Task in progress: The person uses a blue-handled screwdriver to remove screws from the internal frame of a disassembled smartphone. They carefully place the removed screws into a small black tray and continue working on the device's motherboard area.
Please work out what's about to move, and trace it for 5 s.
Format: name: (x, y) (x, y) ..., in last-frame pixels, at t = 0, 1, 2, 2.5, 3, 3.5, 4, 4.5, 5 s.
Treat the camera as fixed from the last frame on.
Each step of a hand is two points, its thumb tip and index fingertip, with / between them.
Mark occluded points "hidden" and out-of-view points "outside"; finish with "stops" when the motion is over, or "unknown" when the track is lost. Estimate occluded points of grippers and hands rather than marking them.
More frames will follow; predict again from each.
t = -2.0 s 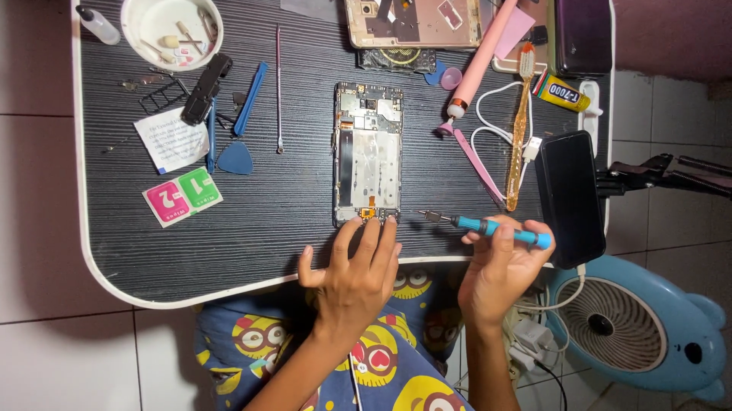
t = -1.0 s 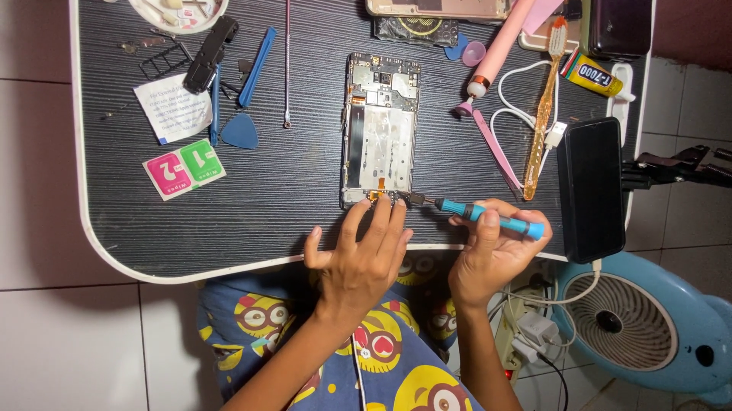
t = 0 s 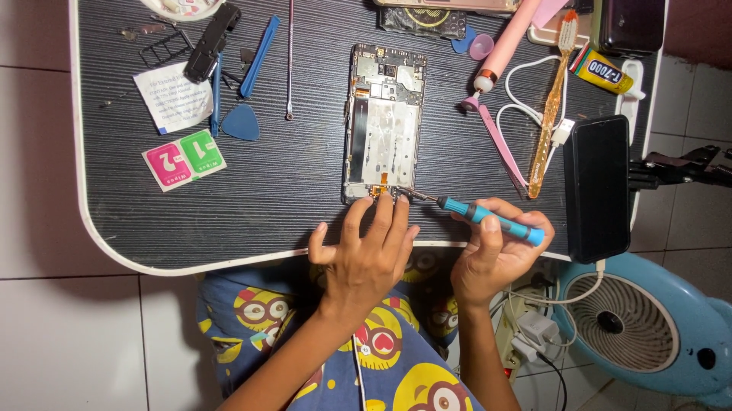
blue-handled screwdriver: (480, 216) (484, 213) (478, 211) (483, 211) (488, 211) (519, 193) (497, 181) (522, 202) (533, 212)
left hand: (411, 227)/(402, 203) (416, 235)/(402, 200) (415, 234)/(400, 199) (415, 236)/(401, 199) (405, 230)/(405, 200) (405, 231)/(407, 199) (407, 231)/(407, 198) (407, 236)/(409, 202) (405, 254)/(407, 210)
right hand: (497, 217)/(525, 218) (499, 214)/(524, 217) (495, 215)/(522, 219) (500, 215)/(526, 218) (507, 214)/(531, 216) (525, 195)/(591, 192) (496, 182)/(566, 186) (531, 204)/(593, 210) (555, 220)/(605, 228)

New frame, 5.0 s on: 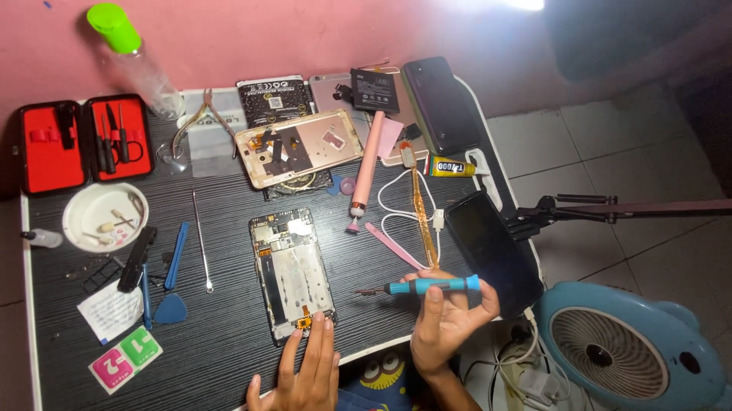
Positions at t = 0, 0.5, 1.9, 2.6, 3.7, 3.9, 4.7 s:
blue-handled screwdriver: (421, 287) (426, 116) (417, 273) (410, 285) (430, 284) (427, 284) (467, 265)
black plastic phone speaker cover: (409, 132) hidden (384, 289) (378, 295) stops
left hand: (333, 360)/(326, 318) (338, 363)/(330, 323) (339, 335)/(332, 306) stops
right hand: (438, 287)/(479, 281) (424, 142)/(423, 117) (412, 286)/(394, 278) (394, 303)/(387, 276) (400, 296)/(398, 274) (401, 285)/(394, 275) (450, 266)/(442, 264)

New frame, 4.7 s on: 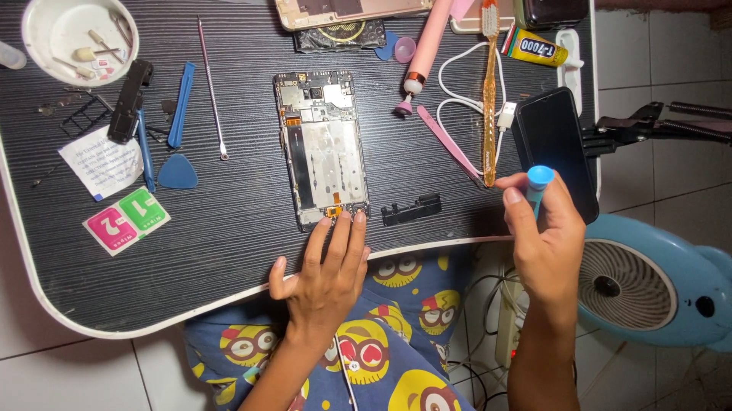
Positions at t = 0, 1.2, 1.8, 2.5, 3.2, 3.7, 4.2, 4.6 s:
blue-handled screwdriver: (535, 192) (625, 218) (587, 204) (459, 207) (448, 203) (454, 217) (442, 217) (441, 216)
left hand: (362, 247)/(359, 214) (362, 249)/(359, 217) (364, 247)/(361, 215) (365, 244)/(361, 214) (366, 243)/(352, 218) (363, 242)/(349, 221) (347, 217)/(343, 203) (347, 218)/(344, 205)
right hand: (514, 191)/(502, 187) (640, 220)/(622, 205) (574, 206)/(604, 195) (462, 203)/(476, 196) (445, 196)/(458, 191) (454, 222)/(469, 208) (448, 220)/(462, 212) (447, 219)/(461, 211)

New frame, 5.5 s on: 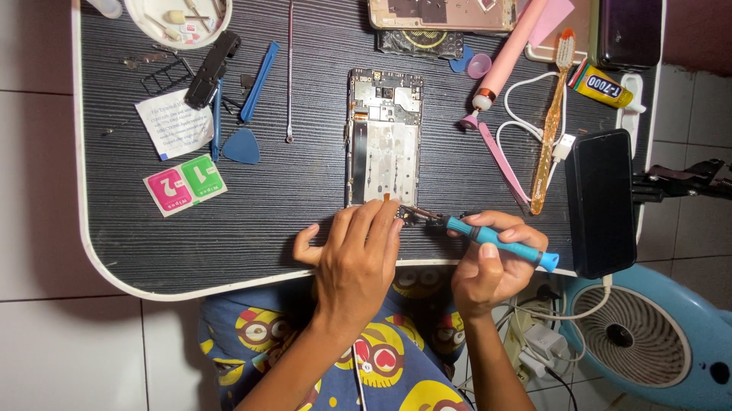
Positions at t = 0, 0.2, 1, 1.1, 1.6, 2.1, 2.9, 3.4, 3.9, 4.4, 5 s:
blue-handled screwdriver: (489, 239) (489, 240) (488, 240) (488, 241) (494, 241) (488, 217) (487, 216) (506, 225) (494, 223) (484, 218) (480, 223)
right hand: (492, 245)/(508, 240) (492, 250)/(509, 243) (489, 249)/(506, 245) (489, 249)/(507, 245) (498, 245)/(512, 238) (495, 217)/(504, 209) (493, 216)/(502, 208) (523, 225)/(528, 215) (486, 220)/(575, 221) (475, 218)/(547, 231) (470, 223)/(542, 239)

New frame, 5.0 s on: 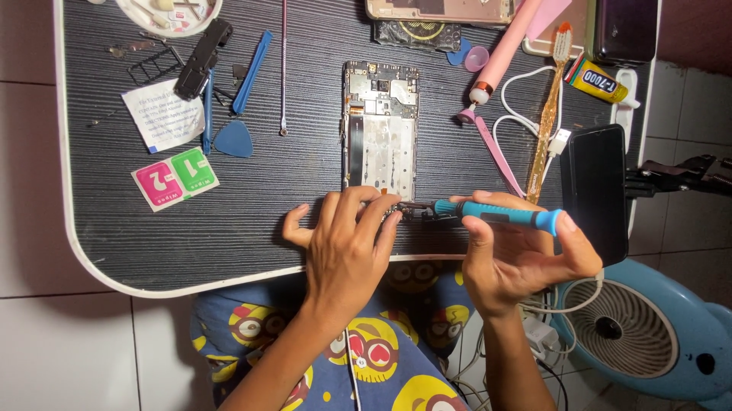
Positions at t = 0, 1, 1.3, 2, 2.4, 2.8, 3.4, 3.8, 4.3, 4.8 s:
blue-handled screwdriver: (485, 212) (463, 211) (470, 207) (467, 239) (455, 245) (448, 251) (436, 261) (462, 238) (480, 219) (483, 194)
left hand: (393, 210)/(396, 207) (412, 241)/(412, 217) (413, 237)/(410, 214) (404, 262)/(401, 237) (401, 262)/(401, 234) (400, 260)/(402, 237) (394, 267)/(393, 240) (418, 248)/(420, 221) (413, 234)/(417, 209) (418, 232)/(420, 203)
right hand: (474, 213)/(550, 228) (460, 221)/(493, 213) (462, 227)/(498, 214) (443, 250)/(483, 248) (441, 251)/(464, 254) (435, 260)/(454, 259) (435, 272)/(443, 277) (455, 236)/(464, 246) (467, 223)/(485, 232) (473, 206)/(490, 209)

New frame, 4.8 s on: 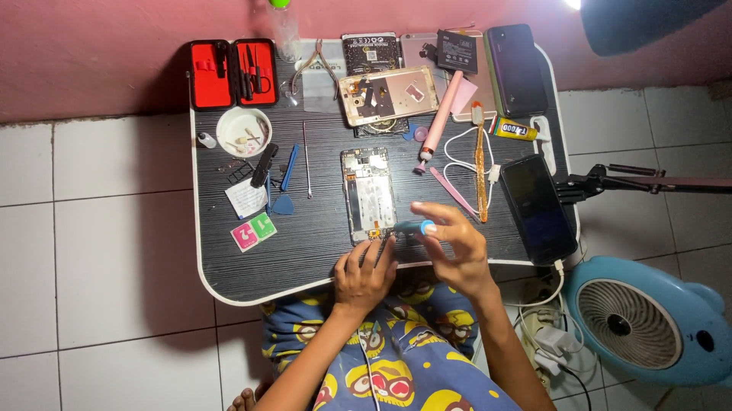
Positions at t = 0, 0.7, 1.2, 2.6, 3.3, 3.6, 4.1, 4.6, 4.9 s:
blue-handled screwdriver: (413, 227) (412, 221) (408, 223) (455, 218) (453, 213) (453, 213) (448, 212) (450, 214) (482, 216)
left hand: (396, 266)/(394, 242) (387, 259)/(383, 245) (378, 249)/(369, 238) (375, 254)/(370, 244) (361, 257)/(366, 246) (362, 255)/(367, 244) (365, 254)/(369, 241) stops
right hand: (415, 237)/(420, 236) (413, 233)/(418, 233) (406, 237)/(411, 233) (469, 235)/(471, 241) (410, 244)/(400, 235) (408, 242)/(398, 236) (455, 229)/(455, 219) (467, 231)/(469, 222) (498, 228)/(505, 227)

